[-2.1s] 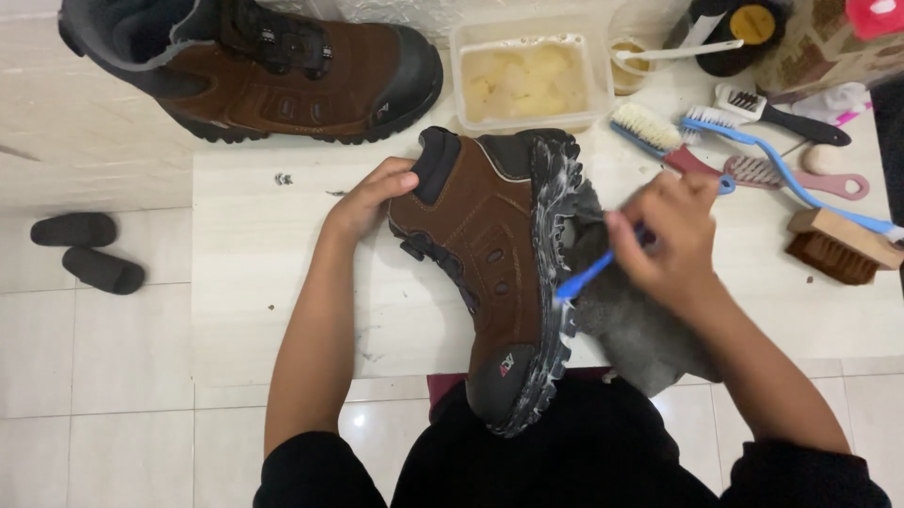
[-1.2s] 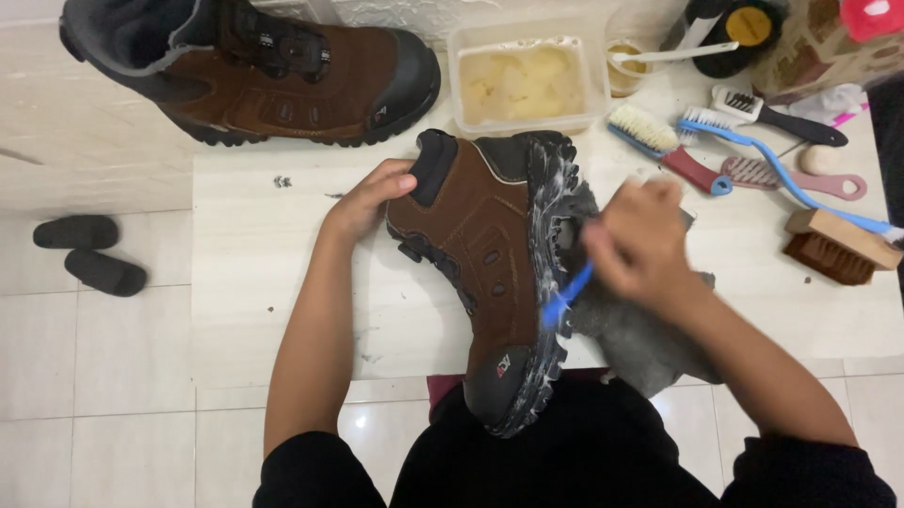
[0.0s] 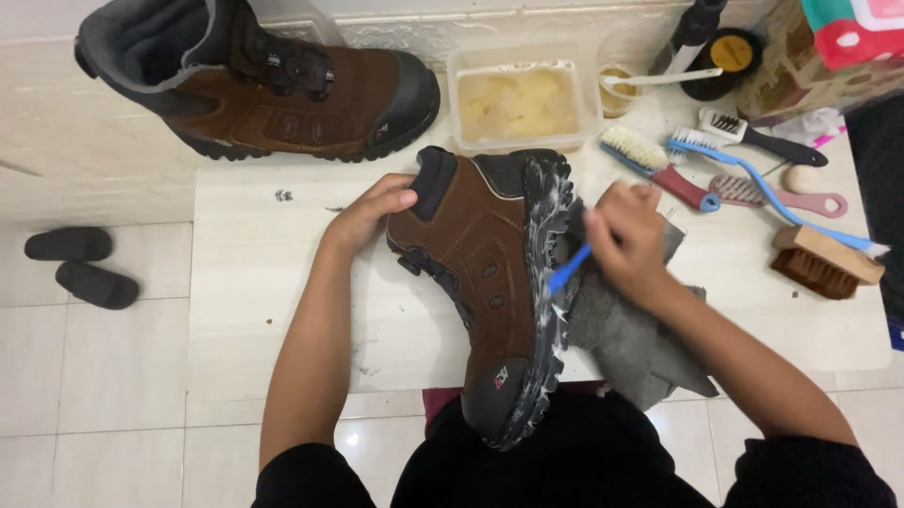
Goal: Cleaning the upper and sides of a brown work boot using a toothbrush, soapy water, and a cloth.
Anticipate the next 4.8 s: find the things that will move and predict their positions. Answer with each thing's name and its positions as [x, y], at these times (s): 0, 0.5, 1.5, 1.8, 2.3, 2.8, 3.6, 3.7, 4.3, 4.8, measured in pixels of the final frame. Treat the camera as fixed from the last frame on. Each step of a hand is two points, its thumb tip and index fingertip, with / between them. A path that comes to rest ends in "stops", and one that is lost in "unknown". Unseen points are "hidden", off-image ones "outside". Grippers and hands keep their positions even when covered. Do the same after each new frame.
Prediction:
blue toothbrush: [588, 250] [579, 280] [586, 156] [585, 149] [569, 159] [600, 133] [596, 133] [605, 132] [616, 152] [610, 147]
right hand: [586, 219]/[600, 246] [571, 234]/[588, 254] [579, 123]/[601, 148] [576, 115]/[595, 139] [565, 117]/[587, 142] [602, 101]/[617, 128] [614, 91]/[626, 127] [627, 85]/[633, 125] [652, 104]/[653, 158] [637, 113]/[643, 145]

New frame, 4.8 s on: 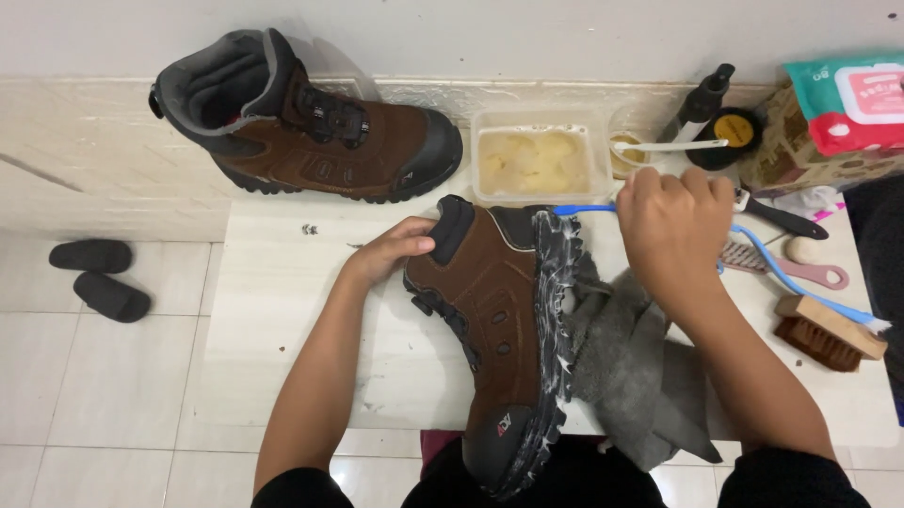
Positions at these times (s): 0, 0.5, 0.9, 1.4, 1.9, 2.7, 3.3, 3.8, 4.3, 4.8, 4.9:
blue toothbrush: [619, 207] [597, 214] [586, 224] [576, 237] [573, 252] [624, 161] [639, 157] [584, 299] [583, 271] [591, 304] [595, 264]
right hand: [645, 180]/[650, 209] [594, 178]/[616, 204] [587, 191]/[604, 216] [573, 205]/[594, 229] [571, 207]/[594, 229] [610, 164]/[626, 160] [639, 153]/[651, 157] [570, 261]/[595, 273] [572, 251]/[593, 264] [579, 266]/[602, 281] [587, 240]/[610, 253]

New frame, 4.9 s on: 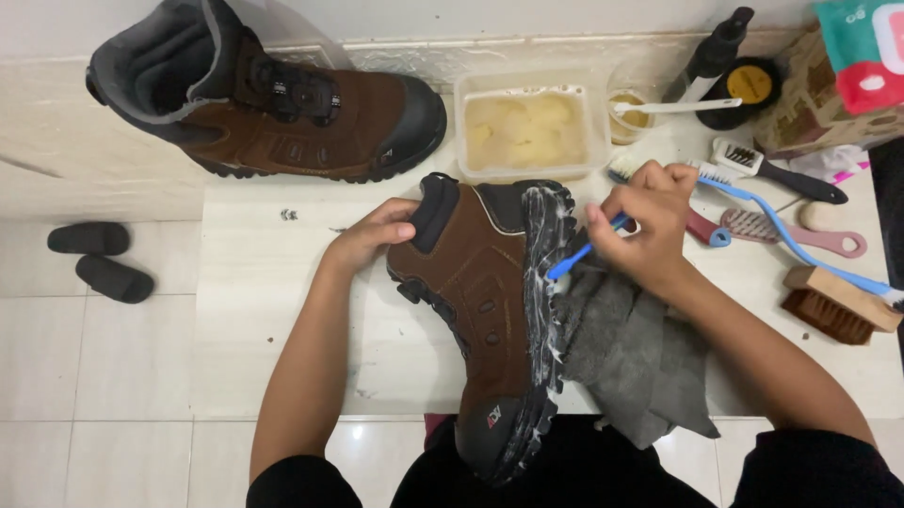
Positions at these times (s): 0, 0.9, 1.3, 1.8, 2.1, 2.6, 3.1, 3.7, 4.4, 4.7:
blue toothbrush: [590, 247] [602, 210] [610, 200] [617, 170] [612, 170] [582, 218] [604, 201] [612, 211] [595, 251] [595, 257]
right hand: [582, 222]/[607, 235] [591, 184]/[616, 197] [601, 171]/[626, 186] [612, 143]/[633, 166] [606, 145]/[624, 168] [583, 177]/[605, 205] [607, 169]/[625, 203] [613, 184]/[630, 213] [593, 216]/[614, 225] [599, 260]/[608, 240]

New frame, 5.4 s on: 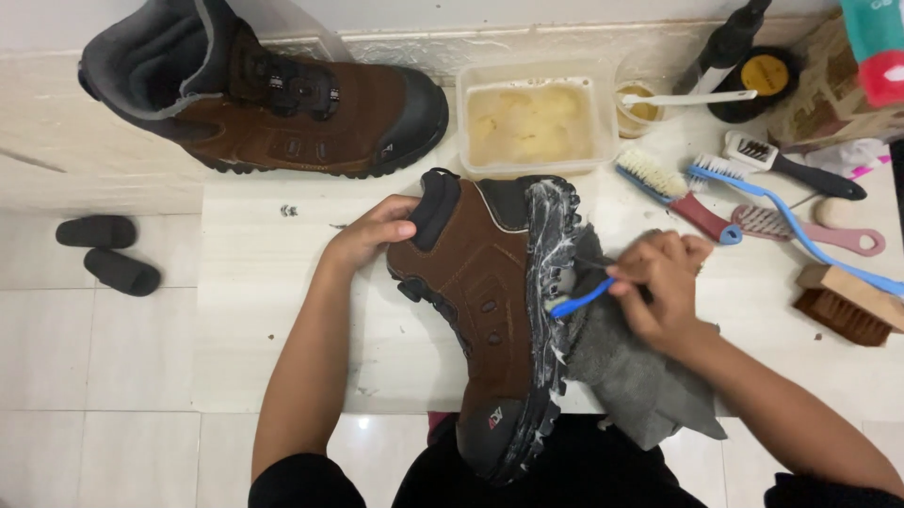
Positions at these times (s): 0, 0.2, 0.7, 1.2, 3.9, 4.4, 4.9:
blue toothbrush: [610, 282] [624, 265] [603, 316] [587, 361] [614, 353] [605, 383] [600, 301]
right hand: [610, 281]/[617, 270] [623, 264]/[630, 257] [607, 312]/[606, 304] [600, 360]/[584, 342] [742, 357]/[677, 346] [644, 385]/[626, 360] [601, 318]/[587, 292]

